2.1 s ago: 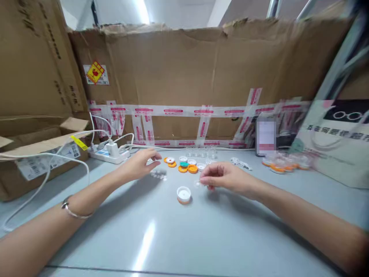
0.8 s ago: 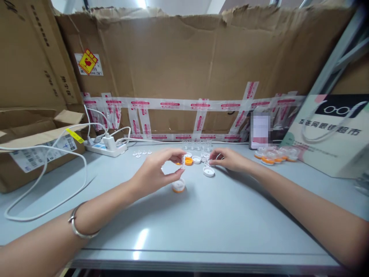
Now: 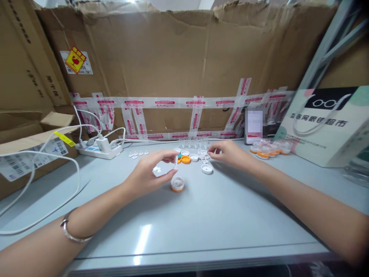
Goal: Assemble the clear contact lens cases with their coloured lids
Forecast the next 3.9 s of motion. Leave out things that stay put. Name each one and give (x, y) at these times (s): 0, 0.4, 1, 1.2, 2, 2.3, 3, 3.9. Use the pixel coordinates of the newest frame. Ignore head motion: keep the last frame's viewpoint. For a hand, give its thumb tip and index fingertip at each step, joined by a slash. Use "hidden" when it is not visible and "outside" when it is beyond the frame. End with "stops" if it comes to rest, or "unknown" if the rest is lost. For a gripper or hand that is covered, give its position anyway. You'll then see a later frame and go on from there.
white lens basket holder: (176, 162) (178, 162) (179, 153) (186, 159) (187, 163) (185, 161) (182, 167) (181, 169)
white perforated basket cover: (207, 157) (197, 155) (185, 155) (187, 158) (188, 161) (186, 160) (184, 166) (182, 168)
left hand: (175, 170)/(180, 155) (176, 171)/(181, 154) (180, 163)/(181, 149) (190, 167)/(191, 155) (187, 173)/(191, 159) (184, 172)/(189, 158) (182, 176)/(188, 159) (184, 176)/(187, 161)
right hand: (210, 154)/(208, 157) (199, 152)/(198, 150) (189, 156)/(188, 157) (191, 160)/(189, 160) (194, 160)/(190, 152) (189, 161)/(191, 152) (188, 164)/(187, 150) (184, 165)/(187, 158)

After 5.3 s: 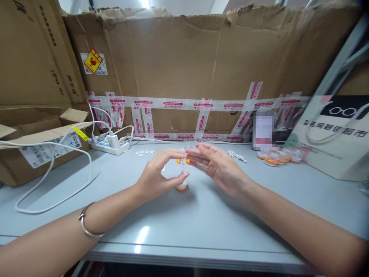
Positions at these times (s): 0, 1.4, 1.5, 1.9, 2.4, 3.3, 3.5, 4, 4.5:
white lens basket holder: (183, 165) (186, 167) (187, 165) (188, 166) (187, 169) (184, 165) (185, 167) (183, 174) (183, 178)
white perforated basket cover: (184, 165) (188, 166) (190, 164) (189, 165) (188, 165) (186, 164) (186, 166) (184, 173) hidden
left hand: (186, 173)/(188, 158) (190, 178)/(190, 160) (190, 177)/(191, 159) (191, 176)/(191, 161) (192, 174)/(189, 166) (186, 174)/(192, 160) (184, 172)/(193, 164) (183, 175)/(188, 175) (182, 178)/(184, 181)
right hand: (202, 147)/(199, 146) (192, 160)/(194, 164) (194, 161)/(194, 163) (193, 162)/(195, 159) (188, 166)/(192, 158) (186, 169)/(185, 162) (185, 171)/(185, 167) (184, 175)/(181, 175) (183, 176)/(181, 178)

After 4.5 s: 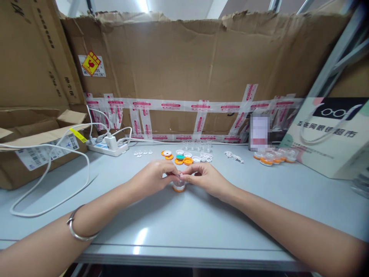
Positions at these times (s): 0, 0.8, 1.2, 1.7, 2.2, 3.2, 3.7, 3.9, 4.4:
orange and white case lid: (179, 187) (179, 182) (175, 182) (175, 182) (177, 182) (174, 167) (173, 165) (172, 165) (169, 164)
white lens basket holder: (180, 178) (179, 175) (178, 176) (177, 174) (179, 174) (177, 159) (177, 157) stops
clear lens case cup: hidden (213, 146) (210, 146) (189, 144) (179, 165) (178, 156) (178, 155) stops
left hand: (179, 178)/(181, 182) (178, 175)/(180, 174) (180, 179)/(180, 161) (184, 190)/(175, 177) (185, 187)/(179, 177) (183, 168)/(186, 164) (183, 165)/(185, 165) (183, 166)/(184, 168) (183, 165)/(185, 164)
right hand: (180, 177)/(178, 179) (211, 142)/(215, 138) (205, 148)/(210, 143) (191, 145)/(192, 139) (179, 172)/(180, 164) (181, 159)/(180, 152) (179, 161)/(180, 153) (179, 160)/(182, 155) (178, 156)/(181, 152)

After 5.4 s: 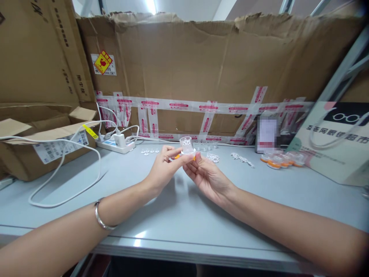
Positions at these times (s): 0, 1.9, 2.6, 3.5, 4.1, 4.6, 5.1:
orange and white case lid: (189, 154) (254, 155) (263, 161) stops
clear lens case cup: (186, 143) (254, 148) (264, 155) stops
small white gear with stem: hidden hidden (149, 152) (194, 175) stops
left hand: (191, 155)/(191, 154) (181, 153)/(182, 149) (150, 152)/(148, 152) (195, 175)/(197, 174) (159, 154)/(160, 156) (156, 154)/(160, 152) (147, 155)/(149, 155)
right hand: (196, 152)/(192, 154) (249, 145)/(255, 145) (261, 153)/(263, 153) (217, 151)/(220, 155) (211, 158)/(211, 160) (207, 160)/(204, 161) (173, 155)/(174, 147)

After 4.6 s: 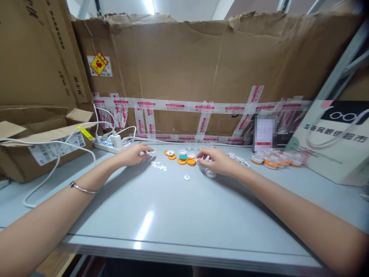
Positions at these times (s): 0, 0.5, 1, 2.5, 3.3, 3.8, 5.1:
white round gear plate: (170, 152) (170, 152) (171, 148) (180, 178) stops
left hand: (150, 154)/(154, 152) (140, 156)/(143, 155) (140, 168)/(142, 168) (175, 173)/(178, 175) (180, 176)/(183, 177) (176, 177)/(180, 176) (176, 179)/(182, 180)
right hand: (200, 161)/(198, 161) (168, 155)/(169, 147) (169, 149)/(170, 144) (182, 183)/(181, 173) (181, 182)/(181, 168) (181, 182)/(183, 174) (181, 181)/(181, 178)

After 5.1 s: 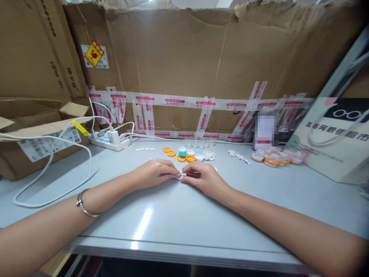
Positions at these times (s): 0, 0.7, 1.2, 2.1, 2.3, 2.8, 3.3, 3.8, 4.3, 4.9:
tiny white gear: hidden hidden (161, 164) (175, 172) (177, 174) hidden hidden hidden hidden hidden
tiny white gear: hidden hidden hidden hidden hidden (164, 165) (166, 166) (167, 168) (168, 168) (173, 161)
left hand: (176, 177)/(182, 178) (175, 176)/(181, 179) (161, 166)/(162, 163) (172, 172)/(174, 174) (174, 175)/(178, 178) (166, 167)/(166, 164) (166, 166)/(167, 166) (166, 169)/(168, 172) (167, 169)/(168, 171) (171, 167)/(174, 166)
right hand: (182, 179)/(181, 176) (182, 180)/(183, 182) (182, 180)/(182, 175) (183, 180)/(179, 169) (182, 181)/(180, 170) (183, 181)/(180, 170) (183, 181)/(180, 171) (182, 182)/(179, 172) (181, 181)/(179, 171) (184, 166)/(182, 161)

